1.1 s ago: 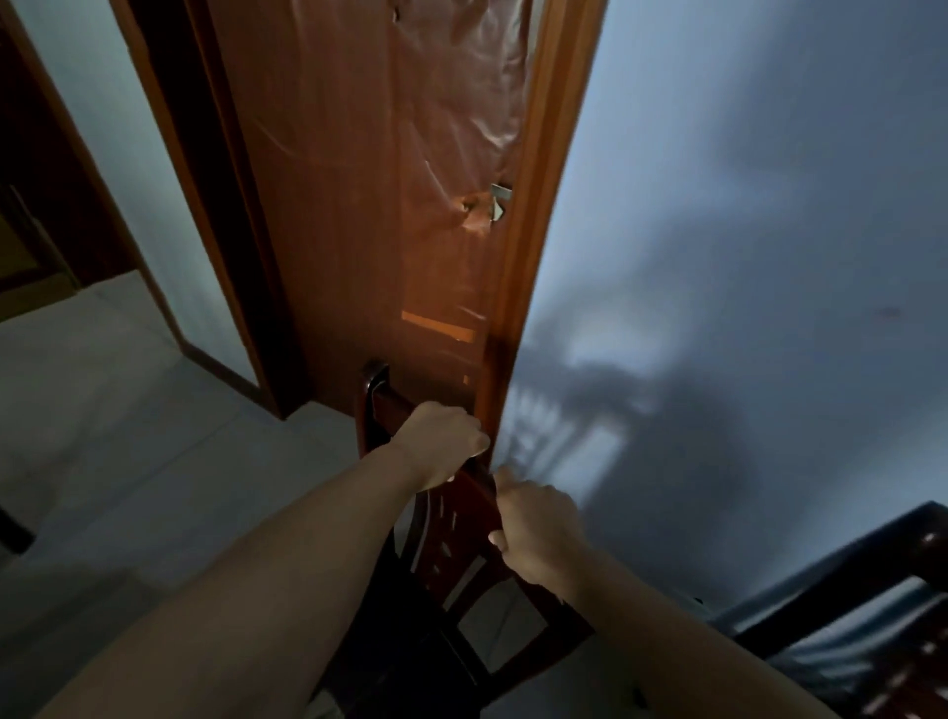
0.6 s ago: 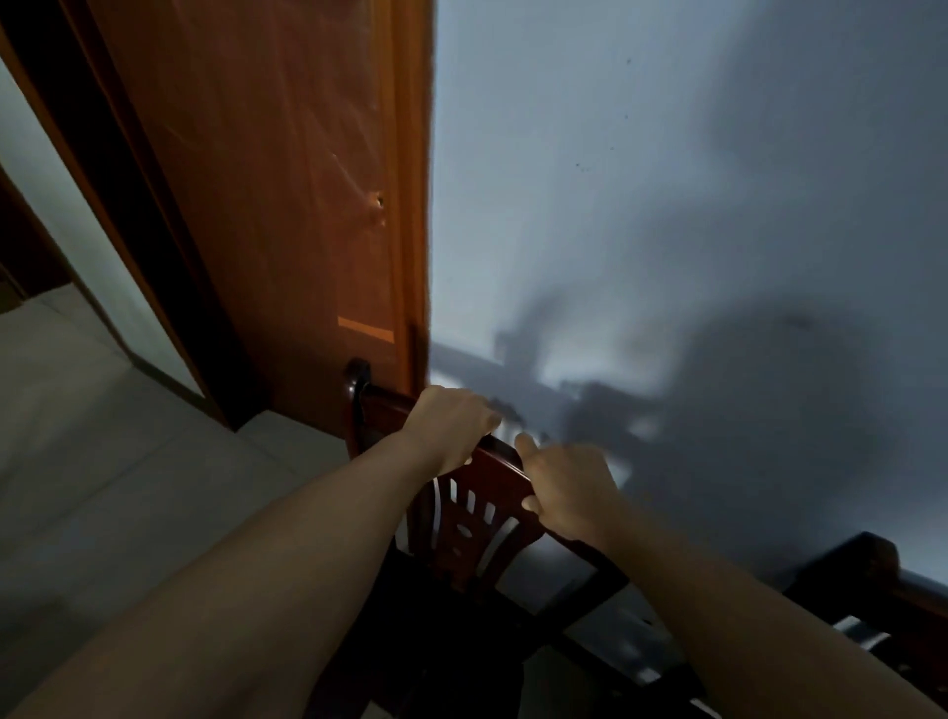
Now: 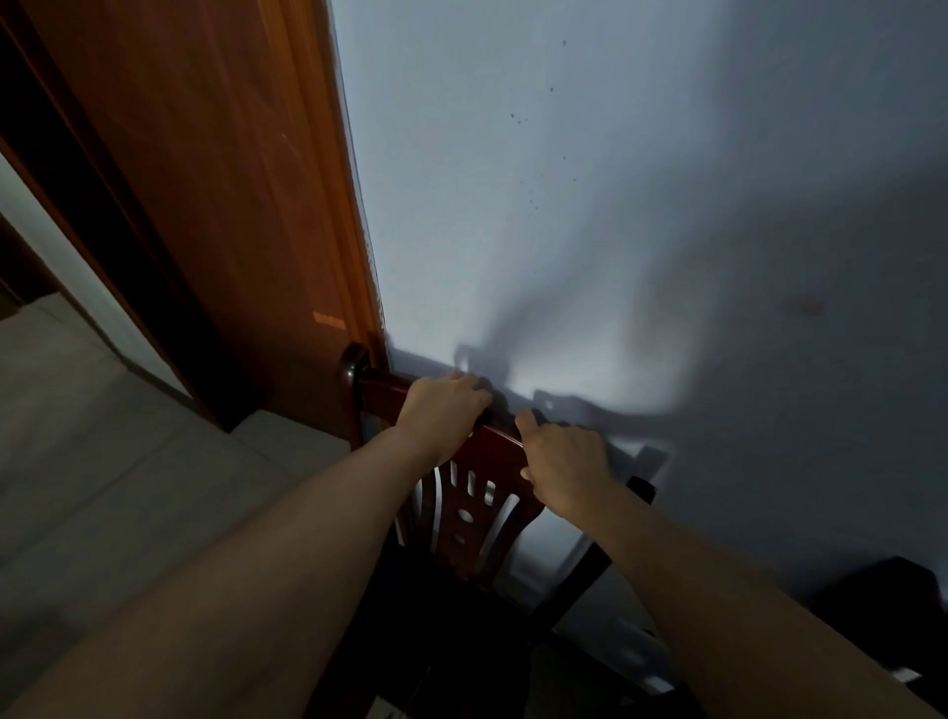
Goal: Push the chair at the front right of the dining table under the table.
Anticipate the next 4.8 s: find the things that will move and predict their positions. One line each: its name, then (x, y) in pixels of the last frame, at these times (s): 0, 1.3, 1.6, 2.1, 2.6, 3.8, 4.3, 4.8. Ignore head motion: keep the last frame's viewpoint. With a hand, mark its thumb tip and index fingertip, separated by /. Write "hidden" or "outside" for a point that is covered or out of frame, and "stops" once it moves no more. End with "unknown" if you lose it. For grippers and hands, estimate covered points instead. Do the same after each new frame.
dark wooden dining chair: (461, 549) (137, 643) (137, 643) hidden hidden hidden hidden hidden
left hand: (475, 411)/(489, 392) outside outside outside outside outside outside outside
right hand: (524, 456)/(523, 417) (52, 598)/(66, 464) outside outside outside outside outside outside

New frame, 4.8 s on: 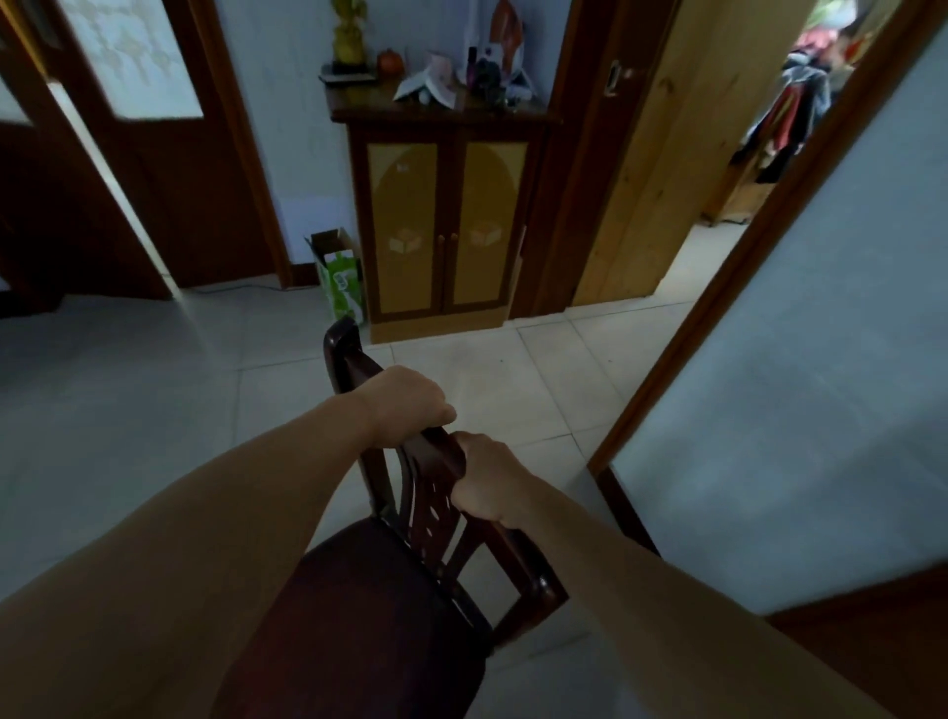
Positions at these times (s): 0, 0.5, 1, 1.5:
dark wooden dining chair: (427, 541) (550, 503) (653, 487) (669, 492)
left hand: (417, 407)/(432, 411) (599, 376)/(610, 380) (775, 356)/(776, 364) (829, 367)/(826, 372)
right hand: (455, 491)/(441, 462) (629, 452)/(616, 422) (803, 425)/(779, 404) (843, 427)/(822, 394)

